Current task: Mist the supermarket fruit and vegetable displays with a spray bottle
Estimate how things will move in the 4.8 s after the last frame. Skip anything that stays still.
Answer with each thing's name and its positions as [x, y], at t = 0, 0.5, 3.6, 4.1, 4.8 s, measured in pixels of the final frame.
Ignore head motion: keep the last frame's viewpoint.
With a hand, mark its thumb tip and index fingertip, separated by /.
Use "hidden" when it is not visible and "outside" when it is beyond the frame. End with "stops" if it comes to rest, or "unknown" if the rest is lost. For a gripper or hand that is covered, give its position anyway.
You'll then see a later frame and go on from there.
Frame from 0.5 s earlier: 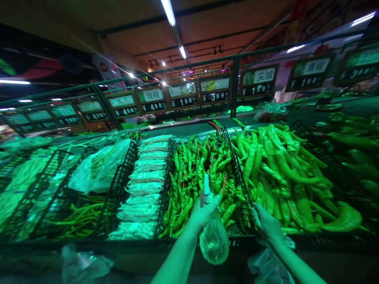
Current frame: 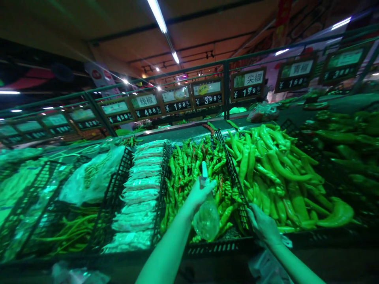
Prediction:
clear plastic spray bottle: [205, 207] [194, 195] hidden outside [83, 262]
left hand: [217, 182]/[212, 183] [191, 165]/[187, 174] unknown

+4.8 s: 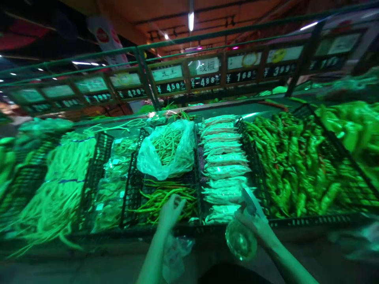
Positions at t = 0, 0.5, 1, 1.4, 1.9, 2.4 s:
clear plastic spray bottle: [243, 229] [257, 256] [232, 244] [252, 234] [226, 216] [242, 195]
left hand: [185, 201]/[182, 202] [171, 203]/[171, 210] stops
right hand: [235, 211]/[233, 200] [239, 228]/[237, 221] [215, 221]/[212, 202] [238, 202]/[239, 201] [209, 190]/[213, 189] [229, 171]/[231, 173]

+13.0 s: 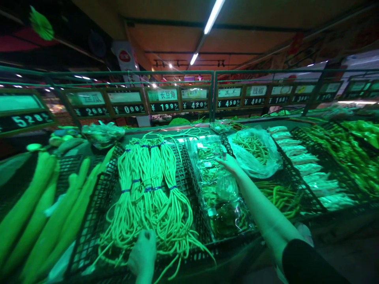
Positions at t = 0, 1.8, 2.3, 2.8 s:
left hand: [149, 230]/[149, 238] [148, 234]/[150, 243] [148, 235]/[150, 243] [124, 242]/[126, 249]

